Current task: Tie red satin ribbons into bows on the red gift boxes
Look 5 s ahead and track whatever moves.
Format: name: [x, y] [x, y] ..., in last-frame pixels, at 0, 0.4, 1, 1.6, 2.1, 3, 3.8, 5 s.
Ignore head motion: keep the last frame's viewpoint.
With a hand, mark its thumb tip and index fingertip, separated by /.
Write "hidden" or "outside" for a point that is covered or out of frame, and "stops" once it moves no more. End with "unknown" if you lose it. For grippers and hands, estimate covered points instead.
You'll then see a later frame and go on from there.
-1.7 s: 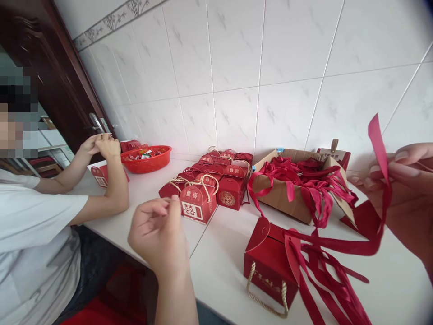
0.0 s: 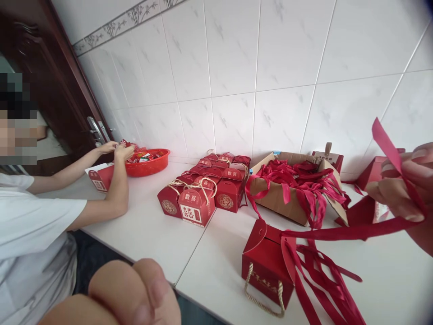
red satin ribbon: hidden [363, 246] [336, 246] [339, 249] [337, 249] [334, 249] [335, 246] [294, 248]

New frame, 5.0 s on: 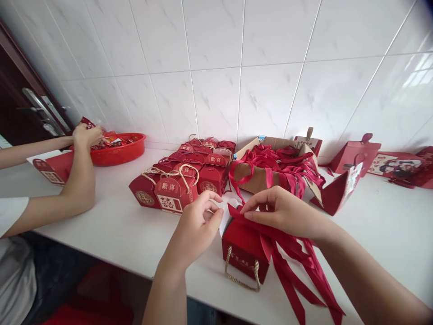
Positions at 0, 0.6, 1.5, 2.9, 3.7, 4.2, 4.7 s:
red satin ribbon: [274, 235] [273, 236] [265, 234] [248, 220] [254, 222] stops
left hand: [225, 208]/[223, 205] [225, 211]/[227, 207] [225, 215]/[233, 202] unknown
right hand: [247, 216]/[243, 225] [245, 214]/[241, 219] [239, 214]/[233, 218] [278, 245]/[291, 248] [307, 243]/[306, 235] [285, 243]/[292, 240] [282, 220]/[279, 227]

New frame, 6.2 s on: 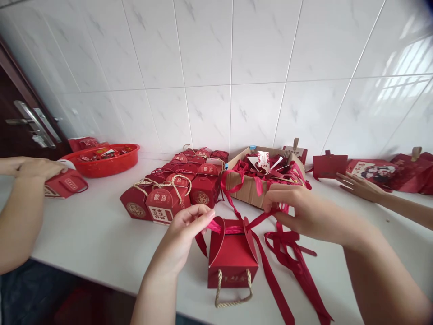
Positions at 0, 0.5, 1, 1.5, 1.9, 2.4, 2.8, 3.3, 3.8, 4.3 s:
red satin ribbon: [234, 227] [231, 228] [235, 228] [232, 229] [237, 226] [254, 216] [264, 204] [256, 190] [254, 191] [254, 193]
left hand: [215, 210]/[207, 225] [201, 208]/[204, 220] [192, 218]/[200, 207] [195, 211]/[199, 184] [203, 196]/[206, 170] [245, 147]/[246, 137] [243, 137]/[235, 120] [230, 139]/[224, 145] [234, 135]/[234, 127] [238, 141]/[239, 120]
right hand: [281, 214]/[274, 217] [275, 207]/[286, 217] [291, 188]/[292, 186] [322, 158]/[309, 161] [320, 162]/[314, 157] [344, 137]/[338, 151] [349, 136]/[345, 147] [342, 134]/[339, 143] [304, 132]/[304, 136] [309, 132]/[310, 132]

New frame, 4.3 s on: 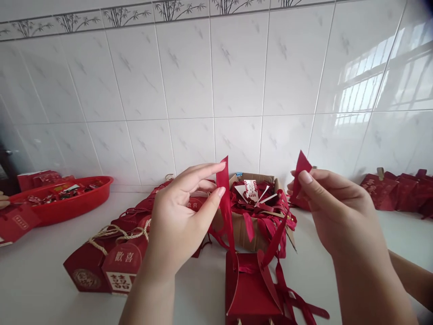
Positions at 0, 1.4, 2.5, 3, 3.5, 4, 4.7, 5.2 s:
left hand: [223, 190]/[222, 166] [220, 187]/[222, 166] [224, 192]/[227, 174] [228, 194]/[232, 188] [226, 192]/[232, 181] [240, 196]/[235, 187] [252, 210]/[254, 195] [246, 212]/[248, 194]
right hand: [299, 178]/[300, 177] [292, 179]/[292, 178] [298, 175]/[300, 175] [297, 175]/[298, 176] [297, 176]/[298, 178] [282, 186]/[278, 184] [263, 204]/[248, 203] [250, 220]/[237, 203]

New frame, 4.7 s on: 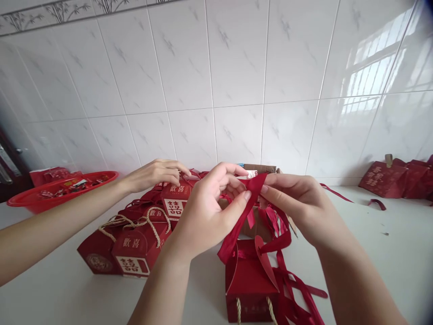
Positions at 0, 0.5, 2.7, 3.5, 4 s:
red satin ribbon: [248, 246] [246, 250] [254, 263] [250, 251] [250, 253]
left hand: [249, 194]/[250, 179] [243, 197]/[245, 179] [249, 217]/[246, 242] [163, 267]/[177, 269] [162, 294]/[173, 299]
right hand: [259, 187]/[244, 186] [246, 203]/[234, 189] [262, 225]/[248, 220] [326, 248]/[320, 257] [342, 273]/[329, 265]

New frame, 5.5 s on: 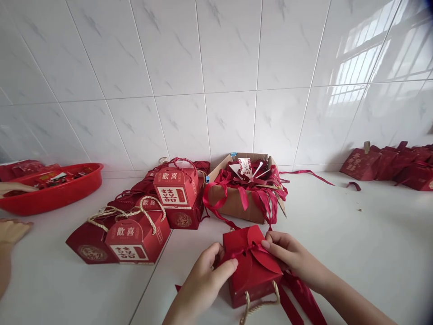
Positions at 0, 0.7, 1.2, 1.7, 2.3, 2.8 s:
small red gift box with gold rope handle: [251, 265] [251, 269] [251, 270] [252, 272] [250, 286] [248, 289]
red satin ribbon: [250, 248] [248, 253] [249, 254] [249, 254] [249, 266] [247, 269]
left hand: [237, 258]/[234, 263] [237, 259]/[231, 264] [231, 249]/[209, 268] [234, 255]/[223, 262] [234, 260]/[224, 275] [230, 262]/[220, 276]
right hand: [262, 241]/[275, 256] [266, 246]/[285, 255] [270, 233]/[293, 249] [268, 240]/[290, 254] unknown

